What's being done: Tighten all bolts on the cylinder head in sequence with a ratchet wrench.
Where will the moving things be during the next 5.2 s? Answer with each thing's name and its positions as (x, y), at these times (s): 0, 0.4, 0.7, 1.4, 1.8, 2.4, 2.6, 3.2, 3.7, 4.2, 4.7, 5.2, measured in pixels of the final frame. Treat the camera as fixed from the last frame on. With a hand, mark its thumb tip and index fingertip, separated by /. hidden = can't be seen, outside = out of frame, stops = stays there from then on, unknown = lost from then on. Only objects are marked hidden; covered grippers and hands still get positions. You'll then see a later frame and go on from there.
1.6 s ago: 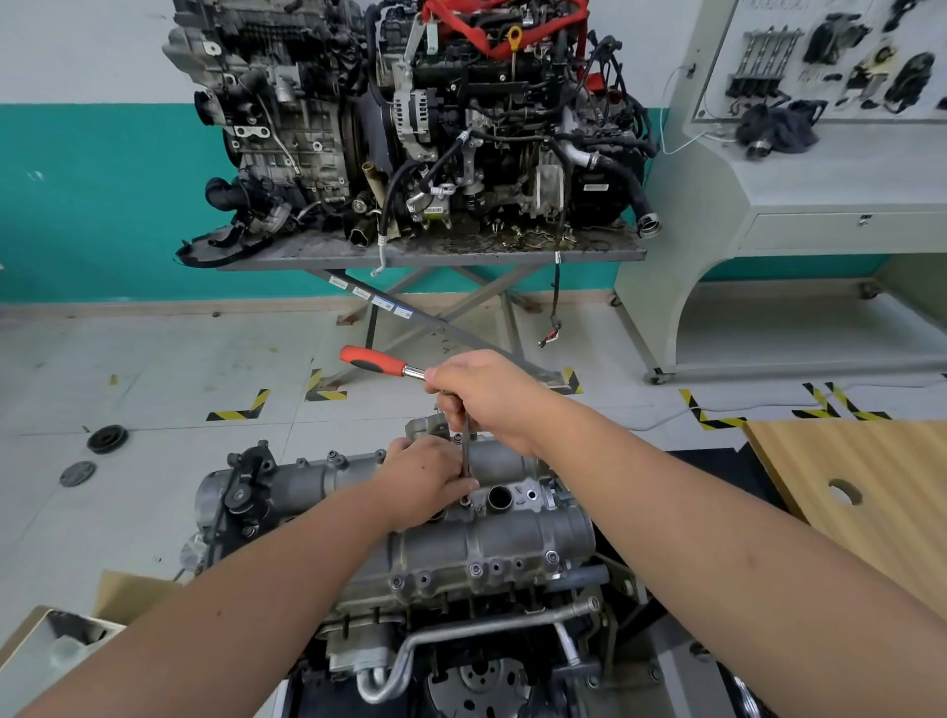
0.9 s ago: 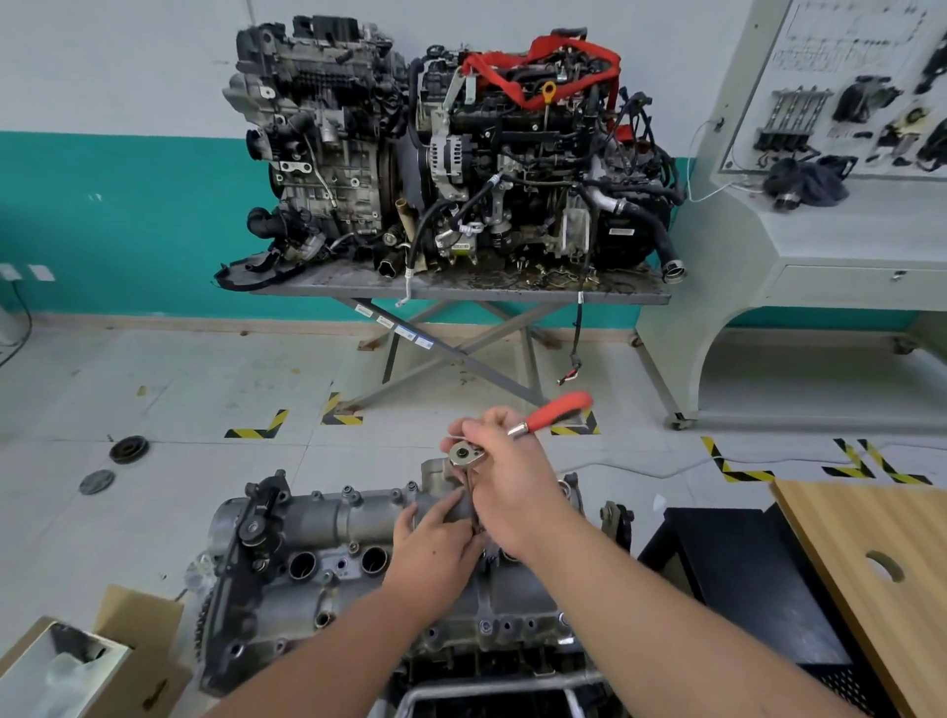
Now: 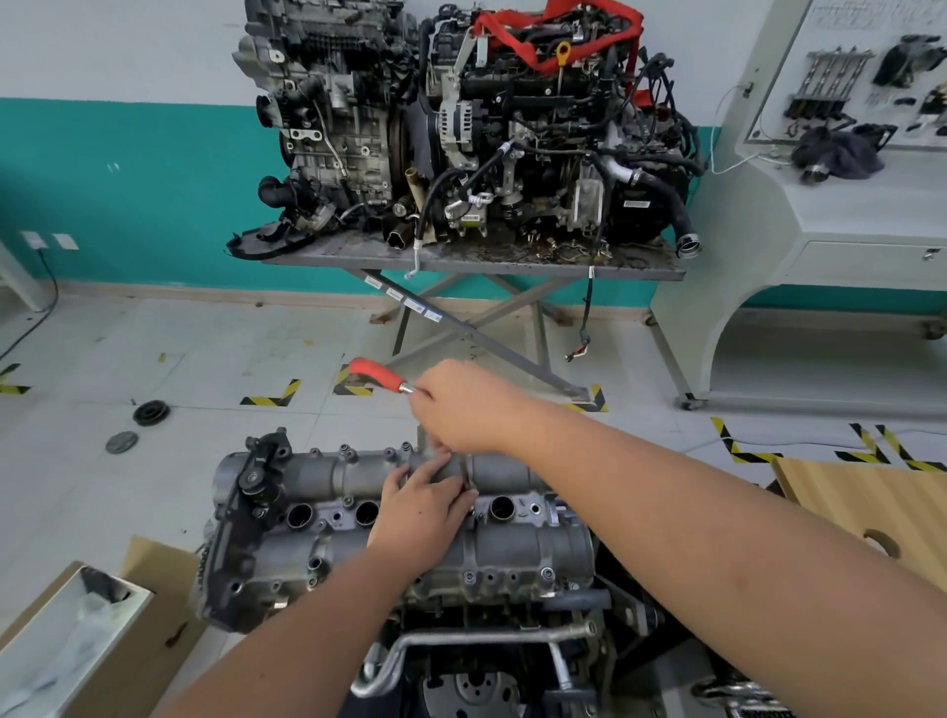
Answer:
red-handled ratchet wrench with extension: (405, 388) (507, 398) (447, 454) (528, 388) (440, 464) (428, 379) (519, 394) (407, 461) (394, 402) (518, 433) (407, 450) (493, 384)
left hand: (467, 486)/(461, 498) (469, 489)/(469, 495) (466, 489)/(472, 474) (470, 483)/(466, 498) (468, 487)/(468, 484) (469, 488)/(468, 498) (470, 489)/(471, 497) (462, 529)/(468, 496) (466, 487)/(474, 492) (463, 489)/(468, 495) (465, 481)/(475, 489) (470, 491)/(473, 503)
right hand: (414, 392)/(425, 417) (458, 367)/(445, 371) (428, 406)/(413, 386) (474, 381)/(471, 379) (440, 418)/(410, 397) (440, 392)/(441, 409) (461, 387)/(459, 398) (427, 444)/(411, 398) (419, 387)/(438, 410) (460, 388)/(450, 385) (429, 432)/(413, 392) (453, 401)/(452, 404)

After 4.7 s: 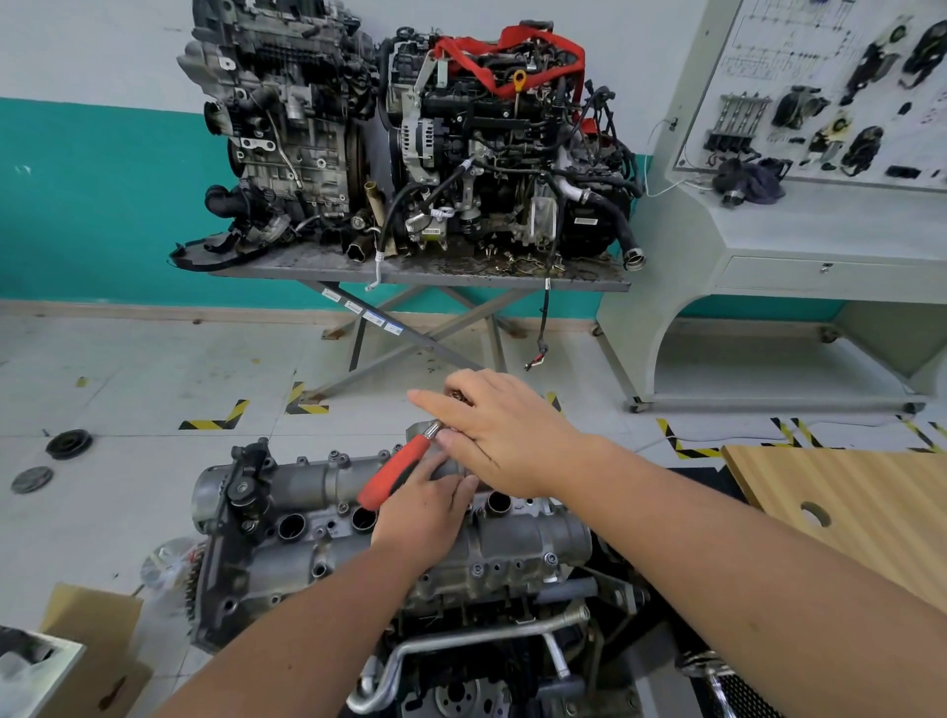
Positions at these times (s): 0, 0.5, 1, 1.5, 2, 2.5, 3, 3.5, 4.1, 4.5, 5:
red-handled ratchet wrench with extension: (420, 443) (500, 376) (438, 460) (449, 370) (505, 430) (421, 424) (540, 416) (416, 442) (415, 396) (523, 375) (430, 446)
right hand: (443, 423)/(420, 387) (461, 394)/(462, 396) (453, 421)/(427, 391) (461, 376)/(464, 402) (440, 404)/(423, 378) (433, 418)/(431, 375) (487, 382)/(482, 388) (435, 430)/(427, 378) (436, 391)/(444, 394) (481, 394)/(477, 391) (457, 421)/(440, 394)

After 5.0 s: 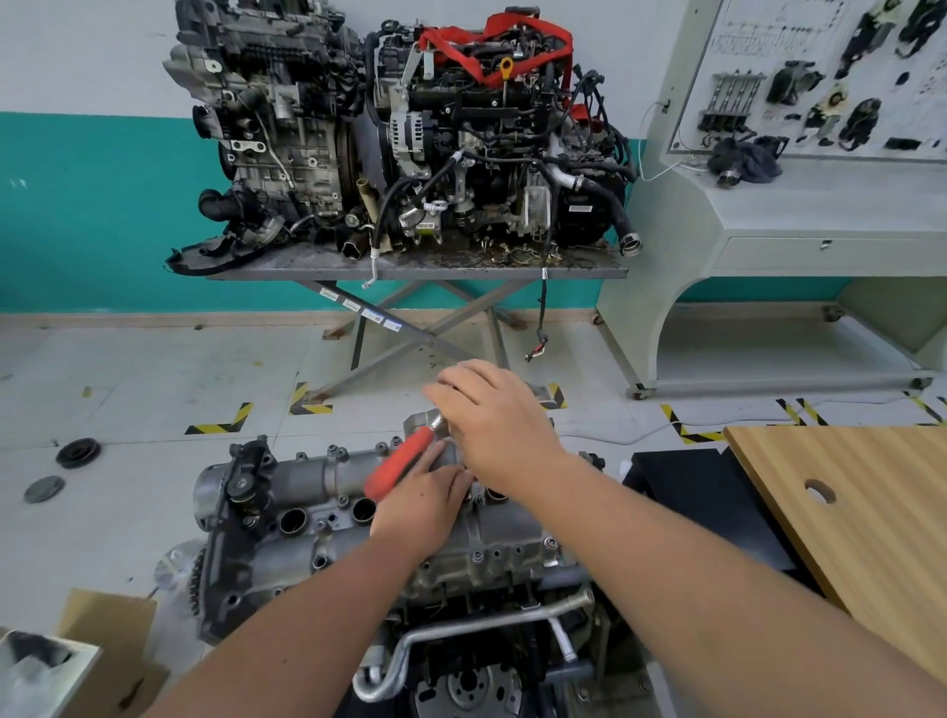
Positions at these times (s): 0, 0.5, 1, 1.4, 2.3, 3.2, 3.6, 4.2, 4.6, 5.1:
red-handled ratchet wrench with extension: (423, 435) (447, 359) (494, 359) (408, 390) (444, 357) (391, 413) (412, 398) (389, 374) (405, 379) (411, 380)
left hand: (459, 476)/(470, 471) (465, 473)/(469, 483) (467, 472)/(472, 479) (464, 479)/(469, 484) (463, 476)/(471, 485) (467, 478)/(465, 484) (466, 480)/(462, 492) (453, 472)/(443, 494) (468, 468)/(458, 484) (469, 472)/(460, 492)
right hand: (450, 409)/(432, 383) (458, 369)/(453, 389) (456, 379)/(461, 379) (412, 393)/(430, 411) (441, 357)/(446, 387) (395, 405)/(435, 421) (429, 398)/(422, 421) (398, 375)/(415, 397) (434, 374)/(424, 401) (440, 381)/(425, 406)

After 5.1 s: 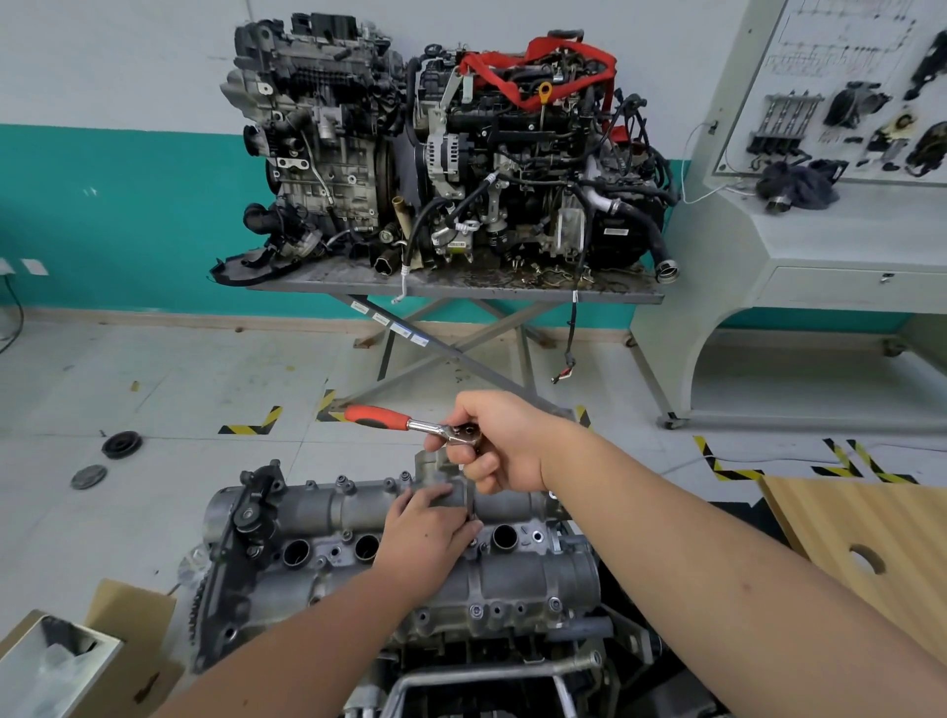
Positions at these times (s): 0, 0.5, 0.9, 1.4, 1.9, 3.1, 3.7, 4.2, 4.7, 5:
red-handled ratchet wrench with extension: (417, 425) (416, 426) (425, 424) (543, 422) (454, 475) (432, 475) (439, 399) (465, 484) (422, 486) (402, 449)
left hand: (475, 516)/(466, 535) (475, 517)/(465, 535) (475, 519)/(469, 534) (475, 517)/(476, 520) (472, 513)/(473, 508) (467, 507)/(472, 513) (470, 513)/(463, 531) (465, 525)/(469, 508) (470, 513)/(470, 515) (471, 512)/(464, 527)
right hand: (447, 426)/(429, 453) (446, 432)/(434, 450) (449, 440)/(445, 444) (482, 408)/(480, 402) (461, 444)/(437, 415) (452, 442)/(426, 418) (445, 416)/(438, 427) (441, 437)/(423, 409) (429, 473)/(407, 415) (420, 439)/(417, 424)

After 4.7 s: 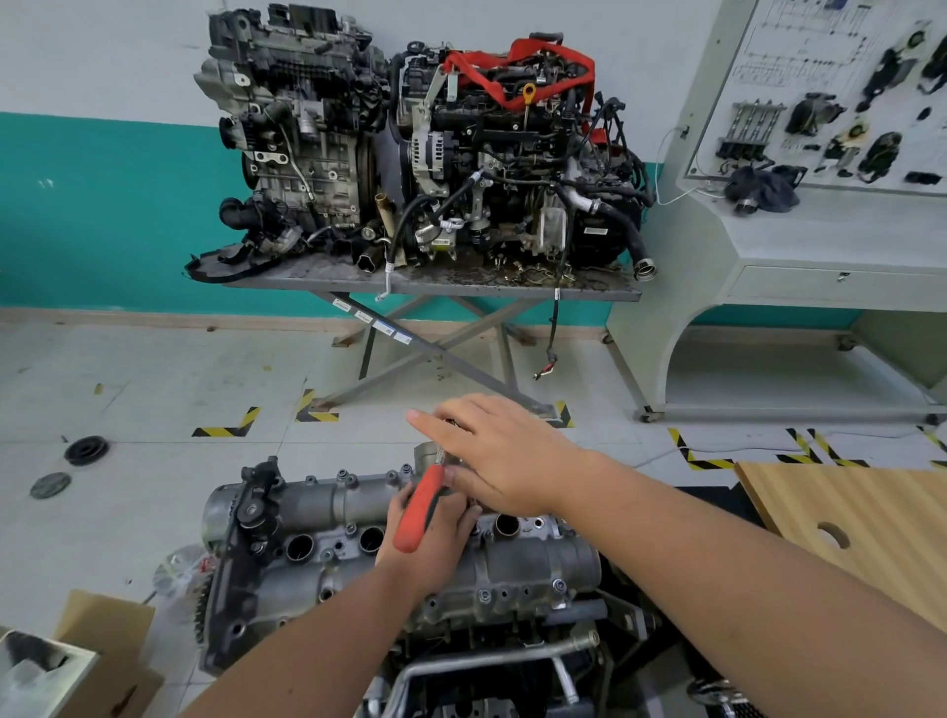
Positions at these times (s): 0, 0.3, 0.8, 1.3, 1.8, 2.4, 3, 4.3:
red-handled ratchet wrench with extension: (434, 475) (412, 440) (527, 405) (435, 483) (438, 397) (487, 479) (413, 440) (444, 394)
left hand: (474, 502)/(473, 505) (475, 501)/(467, 517) (476, 504)/(468, 524) (475, 507)/(474, 509) (476, 506)/(466, 526) stops
right hand: (441, 462)/(417, 407) (431, 429)/(425, 416) (470, 399)/(468, 403) (448, 451)/(433, 420) (450, 408)/(452, 426) (457, 425)/(442, 404) (434, 431)/(434, 418) (458, 397)/(470, 420)

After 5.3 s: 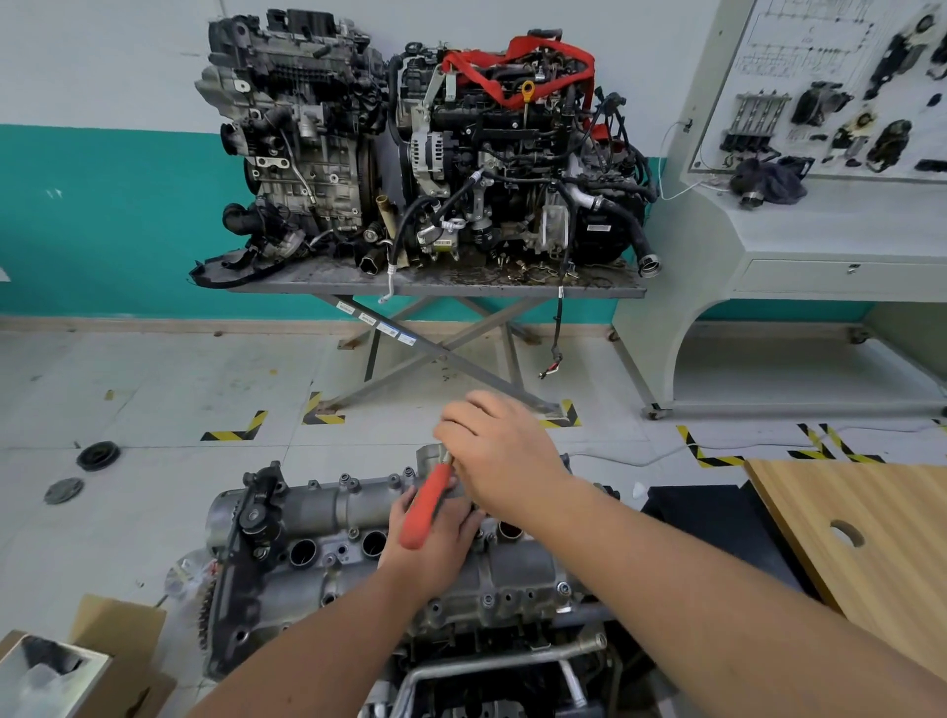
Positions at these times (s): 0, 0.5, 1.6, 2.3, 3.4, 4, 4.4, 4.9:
red-handled ratchet wrench with extension: (441, 471) (446, 396) (398, 365) (368, 351) (387, 384) (361, 402) (319, 472) (356, 506)
left hand: (478, 505)/(481, 512) (477, 509)/(472, 523) (421, 482)/(397, 523) (392, 460)/(381, 515) (414, 485)/(401, 539) (417, 500)/(392, 539) (415, 516)/(389, 543) (413, 513)/(399, 501)
right hand: (465, 444)/(449, 433) (448, 407)/(444, 425) (395, 388)/(387, 389) (367, 374)/(360, 370) (386, 405)/(380, 403) (365, 409)/(356, 425) (304, 468)/(330, 483) (324, 478)/(365, 468)

